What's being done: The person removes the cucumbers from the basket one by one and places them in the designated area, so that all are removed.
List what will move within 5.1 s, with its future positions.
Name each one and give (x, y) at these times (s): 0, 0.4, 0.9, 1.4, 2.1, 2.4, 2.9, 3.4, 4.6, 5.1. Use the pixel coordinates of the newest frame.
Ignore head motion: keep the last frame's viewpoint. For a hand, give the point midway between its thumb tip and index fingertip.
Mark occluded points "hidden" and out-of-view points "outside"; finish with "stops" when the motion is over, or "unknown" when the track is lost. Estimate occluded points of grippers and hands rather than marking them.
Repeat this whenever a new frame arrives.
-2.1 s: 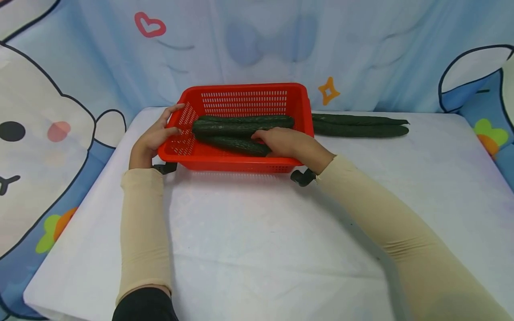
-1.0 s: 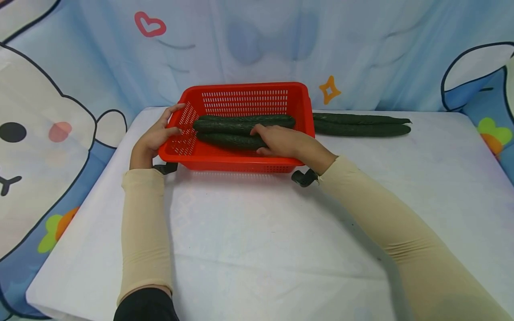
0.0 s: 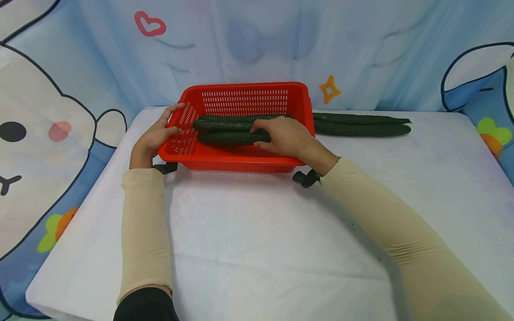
dark green cucumber: (243, 138) (242, 139) (239, 137) (235, 130) (235, 128) (235, 125) (240, 127) (247, 134) (245, 146) (247, 150)
right hand: (268, 140) (266, 140) (266, 137) (266, 134) (266, 132) (267, 129) (274, 134) (282, 142) (288, 154) (292, 159)

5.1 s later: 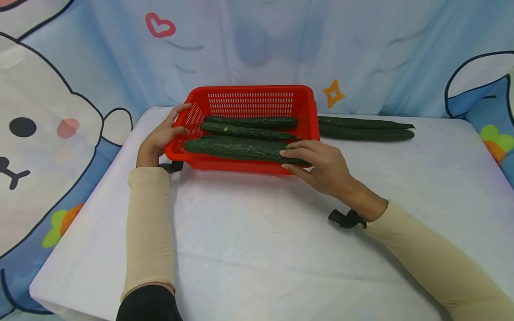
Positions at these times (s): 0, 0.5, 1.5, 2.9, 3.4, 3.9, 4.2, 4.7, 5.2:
dark green cucumber: (253, 151) (266, 149) (379, 118) (365, 141) stops
right hand: (297, 161) (308, 158) (421, 123) (393, 143) (391, 146) stops

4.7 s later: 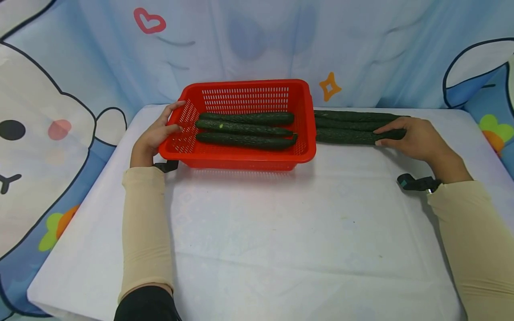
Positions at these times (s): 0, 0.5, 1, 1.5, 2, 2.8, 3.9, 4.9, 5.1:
right hand: (387, 138) (386, 137) (386, 134) (374, 134) (356, 135) (323, 142) (278, 143) (278, 147) (278, 149)

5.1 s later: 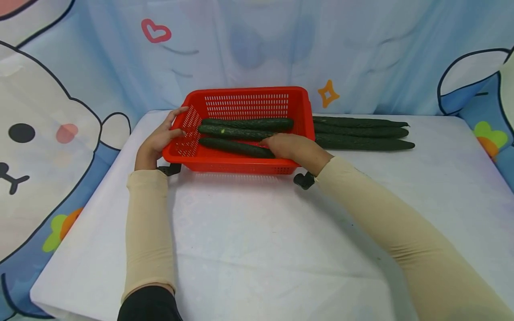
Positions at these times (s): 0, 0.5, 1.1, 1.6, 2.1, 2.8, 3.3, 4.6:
dark green cucumber: (245, 149) (245, 149) (245, 145) (245, 144) (246, 141) (249, 141) (251, 140) (250, 131)
right hand: (278, 153) (277, 151) (276, 151) (273, 146) (270, 145) (274, 143) (272, 141) (273, 130)

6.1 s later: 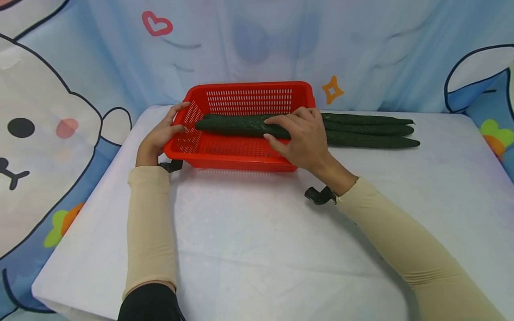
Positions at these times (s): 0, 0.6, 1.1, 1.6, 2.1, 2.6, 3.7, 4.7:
dark green cucumber: (253, 128) (254, 129) (257, 130) (258, 132) (258, 132) (259, 140) (269, 137) (317, 135)
right hand: (281, 129) (283, 131) (287, 133) (288, 135) (290, 137) (293, 144) (310, 147) (355, 139)

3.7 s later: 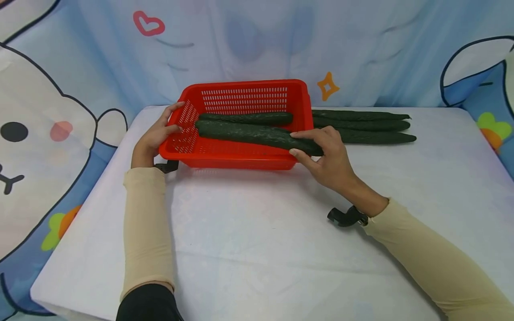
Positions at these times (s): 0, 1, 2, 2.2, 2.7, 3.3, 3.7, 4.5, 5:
dark green cucumber: (263, 136) (312, 132) (384, 121) (389, 120) (393, 120) (373, 135) (366, 139) (362, 145) (362, 146)
right hand: (305, 145) (350, 135) (425, 117) (431, 115) (435, 115) (407, 130) (395, 140) (390, 146) (389, 147)

